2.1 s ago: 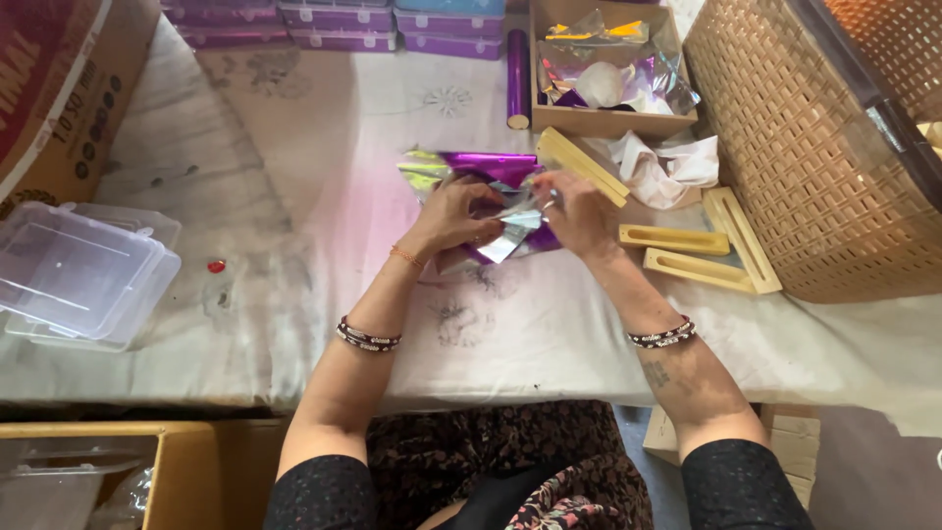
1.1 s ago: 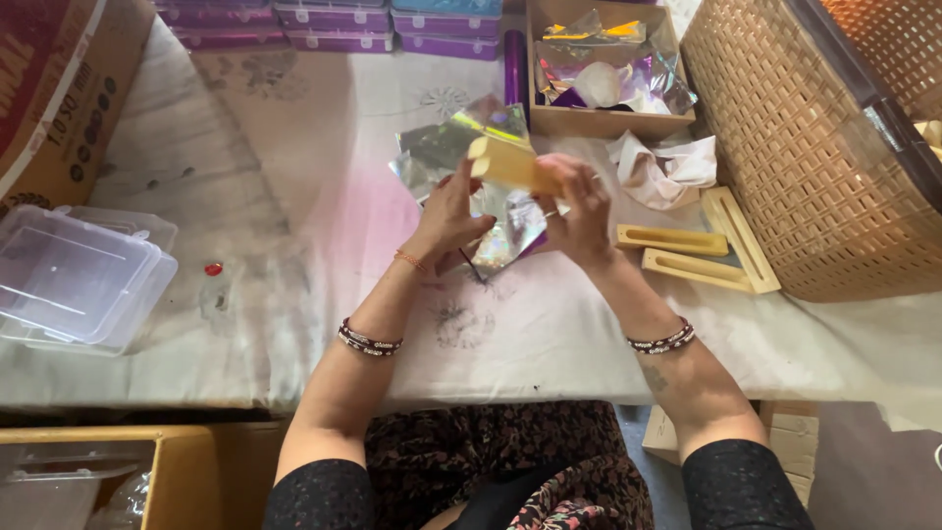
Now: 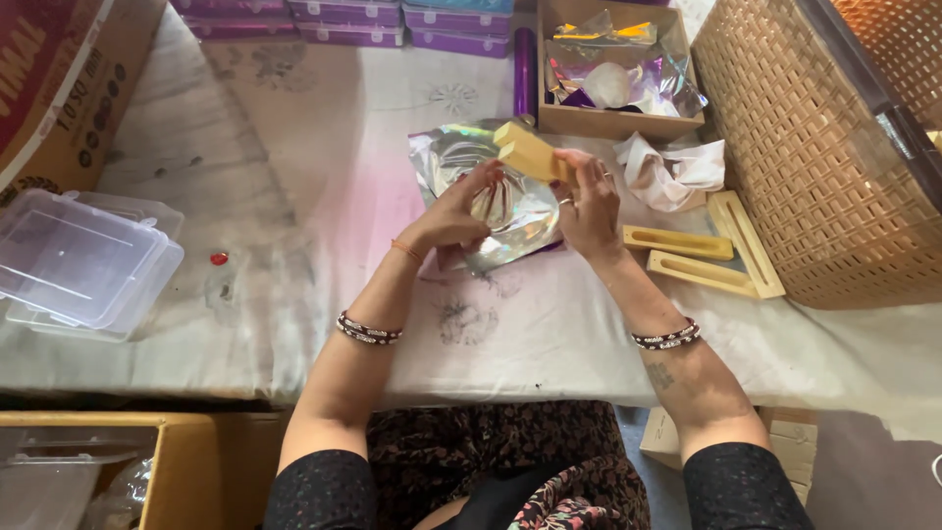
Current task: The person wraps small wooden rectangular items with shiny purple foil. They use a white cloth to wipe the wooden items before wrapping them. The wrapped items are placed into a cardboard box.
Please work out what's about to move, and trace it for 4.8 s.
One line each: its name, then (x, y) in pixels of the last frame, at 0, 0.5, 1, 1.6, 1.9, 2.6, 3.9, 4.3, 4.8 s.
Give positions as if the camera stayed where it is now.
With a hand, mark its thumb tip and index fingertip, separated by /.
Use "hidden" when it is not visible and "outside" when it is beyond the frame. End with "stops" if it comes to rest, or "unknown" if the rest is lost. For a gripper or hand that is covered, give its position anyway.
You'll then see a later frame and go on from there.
wooden rectangular block: (533, 156) (504, 193) (530, 168) (486, 216) (490, 214) (501, 214) (500, 208) hidden hidden
purple and silver foil sheet: (486, 191) (488, 200) (495, 205) (490, 190) (490, 190) (484, 176) (488, 217) stops
left hand: (479, 232)/(496, 162) (456, 158)/(466, 146) (491, 218)/(489, 202) (441, 147)/(462, 147) (447, 148)/(469, 150) (499, 242)/(481, 233) (489, 241)/(483, 206) (486, 234)/(481, 195) (461, 212)/(468, 201)
right hand: (557, 184)/(560, 154) (537, 210)/(523, 185) (550, 191)/(549, 166) (517, 231)/(506, 205) (515, 216)/(510, 192) (512, 235)/(505, 201) (522, 224)/(517, 199) stops

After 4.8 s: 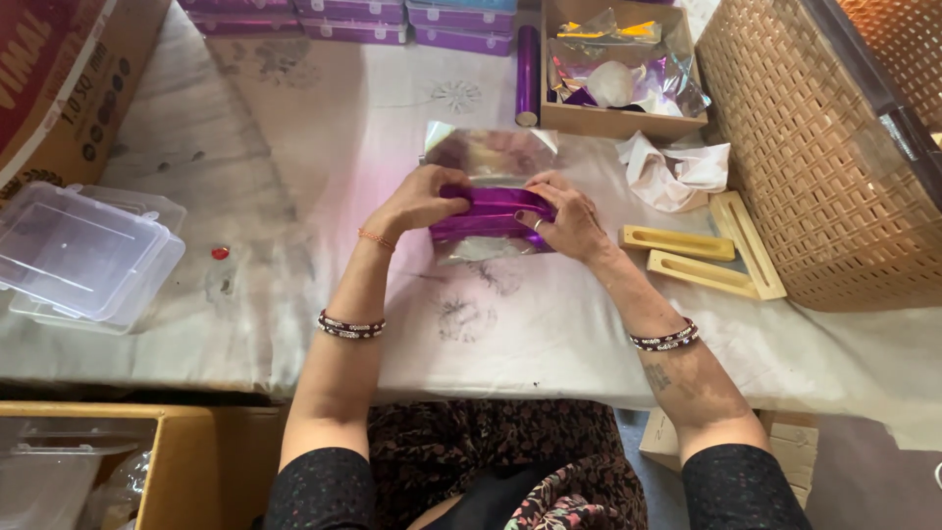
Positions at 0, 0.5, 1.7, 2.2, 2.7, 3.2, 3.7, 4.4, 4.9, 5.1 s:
purple and silver foil sheet: (493, 206) (492, 206) (507, 203) (506, 202) (491, 201) (492, 197) (493, 200) (490, 187) (486, 187) (480, 191)
left hand: (463, 208)/(470, 197) (463, 197)/(468, 188) (482, 211)/(482, 207) (481, 214)/(481, 187) (469, 221)/(474, 192) stops
right hand: (520, 217)/(524, 193) (533, 198)/(536, 190) (531, 196)/(535, 188) (531, 196)/(534, 188) (531, 193)/(526, 182) (535, 192)/(531, 180) (538, 189)/(539, 177) (547, 181)/(548, 172) (496, 230)/(494, 219) (510, 224)/(505, 205)

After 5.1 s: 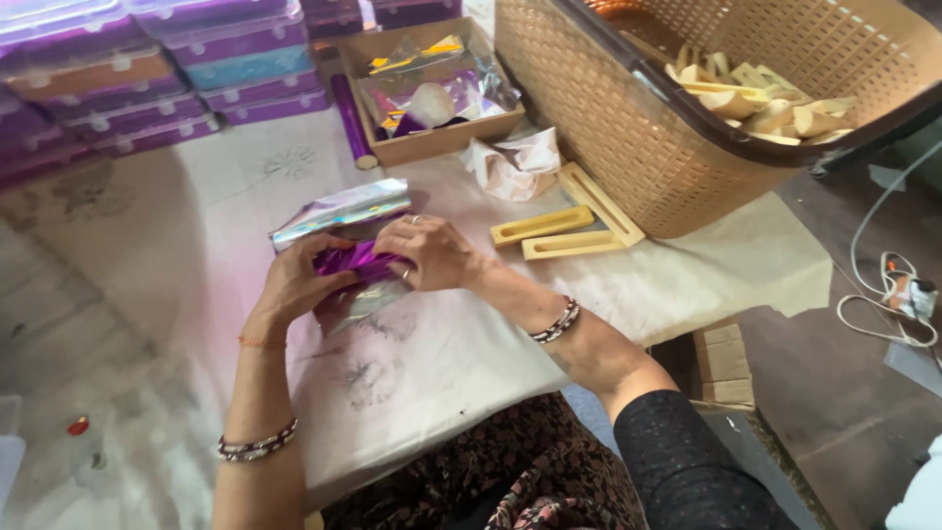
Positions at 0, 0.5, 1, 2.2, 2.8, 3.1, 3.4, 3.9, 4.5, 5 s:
purple and silver foil sheet: (350, 247) (362, 247) (373, 248) (373, 251) (372, 252) (374, 249) (376, 246) (382, 249) (373, 251) (372, 253)
left hand: (353, 278)/(348, 246) (350, 260)/(345, 242) (348, 254)/(339, 243) (344, 262)/(340, 245) (341, 255)/(342, 250) (347, 274)/(343, 248) (346, 265)/(342, 245) (343, 254)/(346, 242) (350, 273)/(336, 253) (339, 263)/(325, 246)
right hand: (391, 267)/(378, 252) (397, 245)/(380, 233) (402, 230)/(399, 228) (409, 238)/(403, 225) (406, 230)/(404, 223) (414, 249)/(405, 226) (412, 242)/(403, 221) (416, 229)/(410, 221) (406, 239)/(403, 219) (407, 233)/(401, 220)

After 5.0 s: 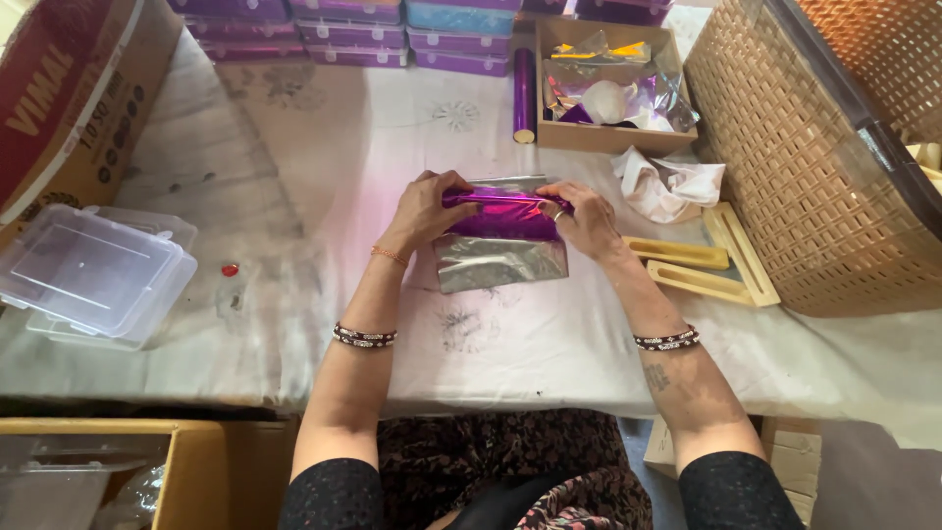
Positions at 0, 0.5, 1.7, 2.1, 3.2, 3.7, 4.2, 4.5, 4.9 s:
purple and silver foil sheet: (503, 211) (505, 212) (506, 213) (505, 212) (508, 204) (507, 200) (506, 192) (514, 162) (514, 157)
purple and silver foil sheet: (503, 262) (503, 262) (503, 262) (503, 262) (503, 262) (503, 262) (503, 262) (493, 241) (494, 243)
left hand: (473, 209)/(465, 190) (475, 206)/(463, 199) (472, 215)/(477, 193) (472, 203)/(473, 192) (473, 203)/(476, 183) (470, 196)/(472, 182) (466, 190)/(469, 176) (468, 192)/(448, 139) (489, 210)/(471, 169)
right hand: (542, 204)/(541, 190) (544, 200)/(544, 195) (547, 212)/(545, 197) (547, 202)/(545, 192) (553, 212)/(547, 190) (551, 201)/(545, 182) (555, 206)/(545, 185) (571, 191)/(565, 169) (567, 187)/(570, 165)

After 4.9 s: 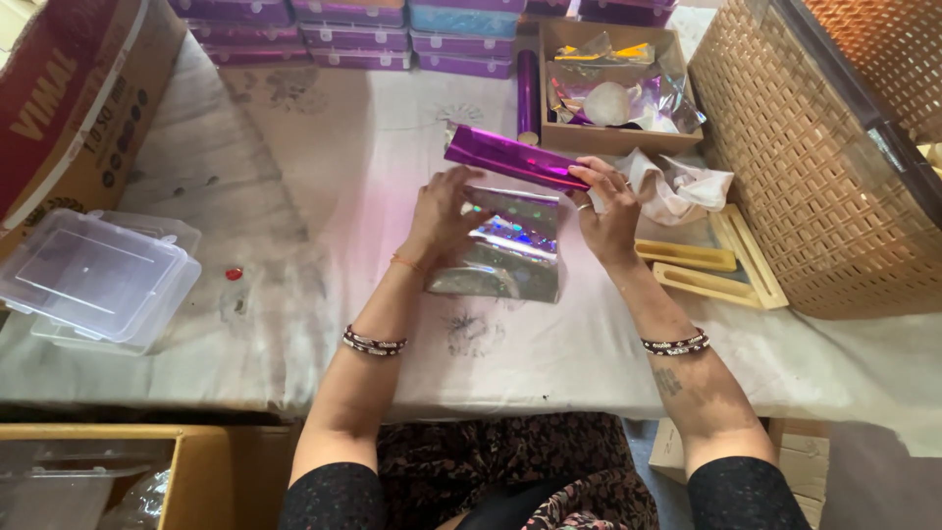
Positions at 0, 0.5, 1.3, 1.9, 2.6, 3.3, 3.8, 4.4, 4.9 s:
purple and silver foil sheet: (518, 159) (492, 183) (522, 155) (516, 90) (516, 64) (515, 61) (509, 58) (500, 73) (515, 82)
purple and silver foil sheet: (497, 246) (496, 268) (502, 273) (482, 277) (472, 264) (475, 275) (471, 275) (470, 272) (475, 278)
left hand: (493, 211)/(475, 171) (475, 201)/(472, 163) (489, 214)/(466, 163) (484, 226)/(482, 197) (484, 224)/(490, 205) (486, 223)/(494, 206) (486, 222)/(494, 210) (482, 220)/(490, 207) (488, 231)/(493, 215)
right hand: (571, 189)/(574, 167) (554, 208)/(547, 187) (569, 192)/(573, 172) (544, 140)/(546, 138) (524, 106)/(527, 111) (521, 88)/(522, 95) (514, 85)/(515, 95) (509, 115)/(521, 108) (531, 205)/(526, 197)

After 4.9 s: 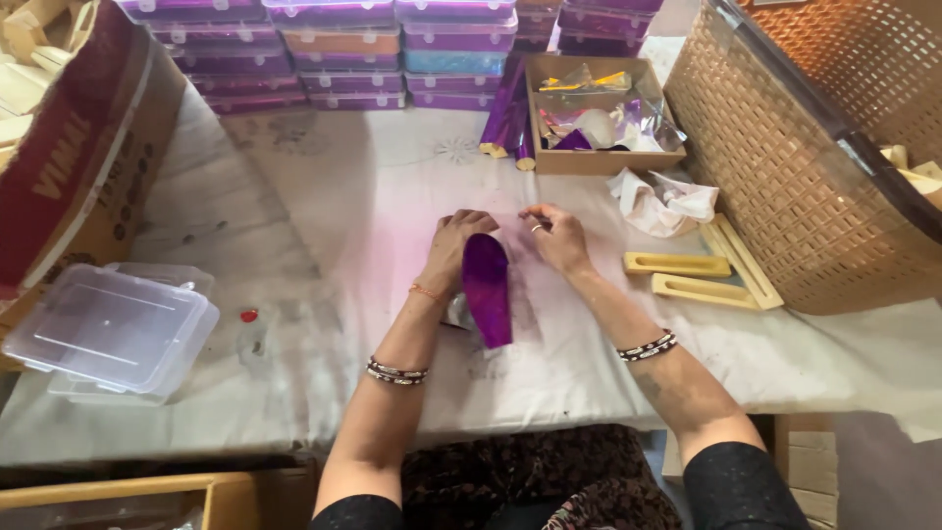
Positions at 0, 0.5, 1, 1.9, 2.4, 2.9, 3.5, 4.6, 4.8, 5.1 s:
purple and silver foil sheet: (486, 290) (479, 282) (476, 287) (512, 208) (492, 216) (536, 190) (461, 203) (488, 236) (492, 237) (505, 228)
left hand: (494, 246)/(497, 230) (461, 227)/(466, 216) (473, 231)/(476, 211) (475, 207)/(481, 192) (453, 202)/(454, 194) (456, 198)/(449, 189) (395, 185)/(436, 169) (456, 222)/(465, 219) (465, 225)/(477, 221) (476, 212)/(474, 207)
right hand: (531, 219)/(526, 212) (504, 243)/(514, 202) (502, 254)/(492, 227) (564, 200)/(563, 188) (548, 206)/(556, 207) (581, 199)/(582, 184) (518, 245)/(504, 238) (540, 209)/(527, 195) (533, 216)/(518, 220) (533, 215)/(531, 209)

